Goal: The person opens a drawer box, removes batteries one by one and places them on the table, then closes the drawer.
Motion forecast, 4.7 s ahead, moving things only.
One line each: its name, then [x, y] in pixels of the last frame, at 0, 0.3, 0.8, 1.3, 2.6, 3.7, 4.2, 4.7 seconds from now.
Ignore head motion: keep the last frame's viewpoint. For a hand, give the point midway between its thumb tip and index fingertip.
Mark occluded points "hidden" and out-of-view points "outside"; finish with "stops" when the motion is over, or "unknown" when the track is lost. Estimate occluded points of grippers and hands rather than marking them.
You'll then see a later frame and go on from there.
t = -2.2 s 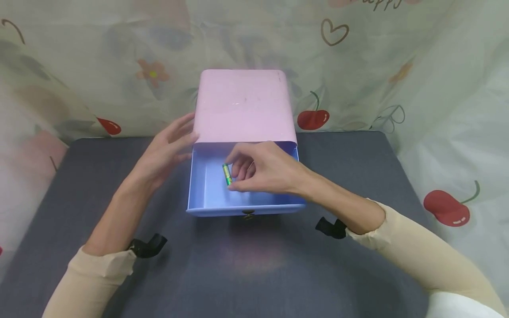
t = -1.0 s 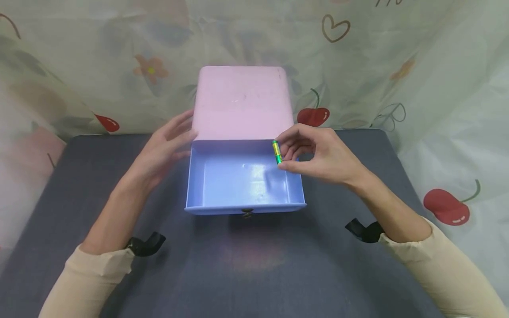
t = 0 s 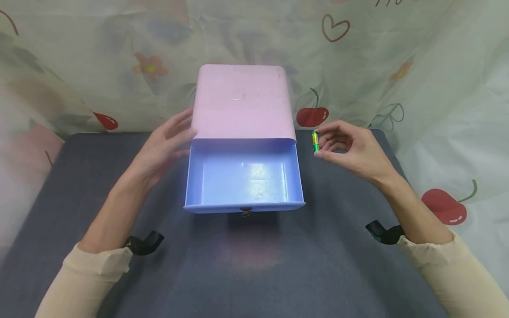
green and yellow battery: [316, 141] [319, 142] [319, 145] [318, 150] [313, 167] [309, 172] stops
right hand: [316, 147] [318, 147] [319, 150] [317, 152] [313, 168] stops

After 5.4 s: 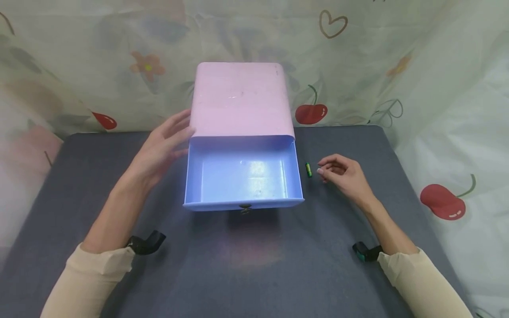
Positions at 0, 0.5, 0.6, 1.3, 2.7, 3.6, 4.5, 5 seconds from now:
right hand: [316, 168] [317, 176] [316, 178] [314, 193] [286, 216] [261, 217] [244, 217] [232, 214]

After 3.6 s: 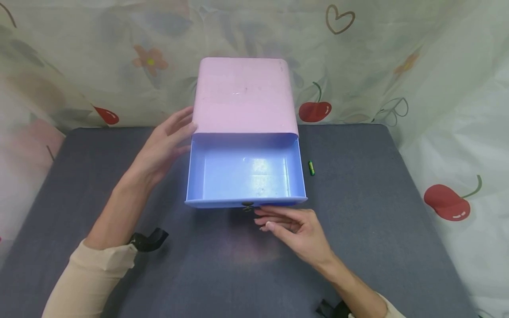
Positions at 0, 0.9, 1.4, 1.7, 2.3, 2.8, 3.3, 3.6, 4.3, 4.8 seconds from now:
blue plastic drawer: [246, 173] [246, 173] [246, 173] [246, 173] [245, 171] [243, 166] [243, 161] [243, 157] [244, 151] [245, 147]
right hand: [263, 216] [246, 216] [234, 213] [234, 214] [234, 213] [236, 203] [235, 195] [237, 188] [237, 175] [238, 168]

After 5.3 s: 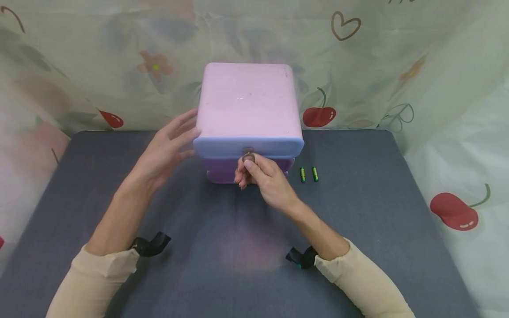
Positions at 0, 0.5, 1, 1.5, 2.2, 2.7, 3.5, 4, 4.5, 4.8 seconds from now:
right hand: [242, 166] [242, 164] [239, 163] [241, 166] [254, 170] [260, 171] [255, 174] [245, 173] stops

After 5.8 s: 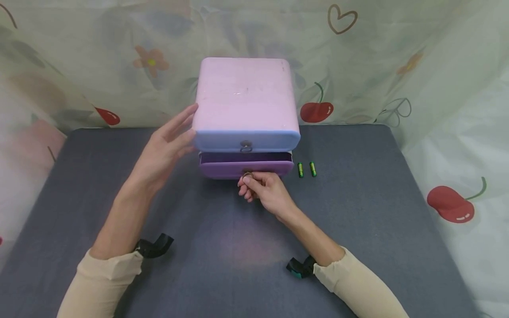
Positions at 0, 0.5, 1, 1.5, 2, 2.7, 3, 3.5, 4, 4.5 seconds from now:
purple plastic drawer: [246, 165] [246, 170] [247, 174] [248, 178] [248, 181] stops
right hand: [242, 182] [242, 192] [243, 201] [244, 208] [245, 215] [243, 222] [242, 223] [241, 221] [243, 223] [244, 234]

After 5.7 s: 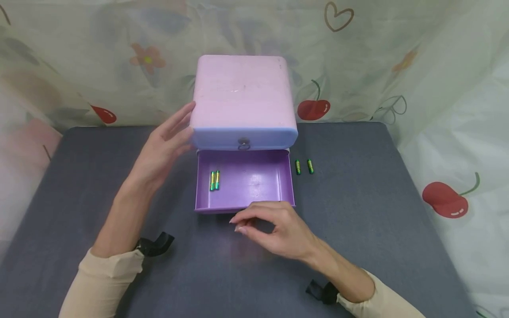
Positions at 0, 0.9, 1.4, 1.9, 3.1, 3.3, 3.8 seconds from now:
right hand: [237, 225] [233, 189] [231, 181] [227, 177] [220, 181] stops

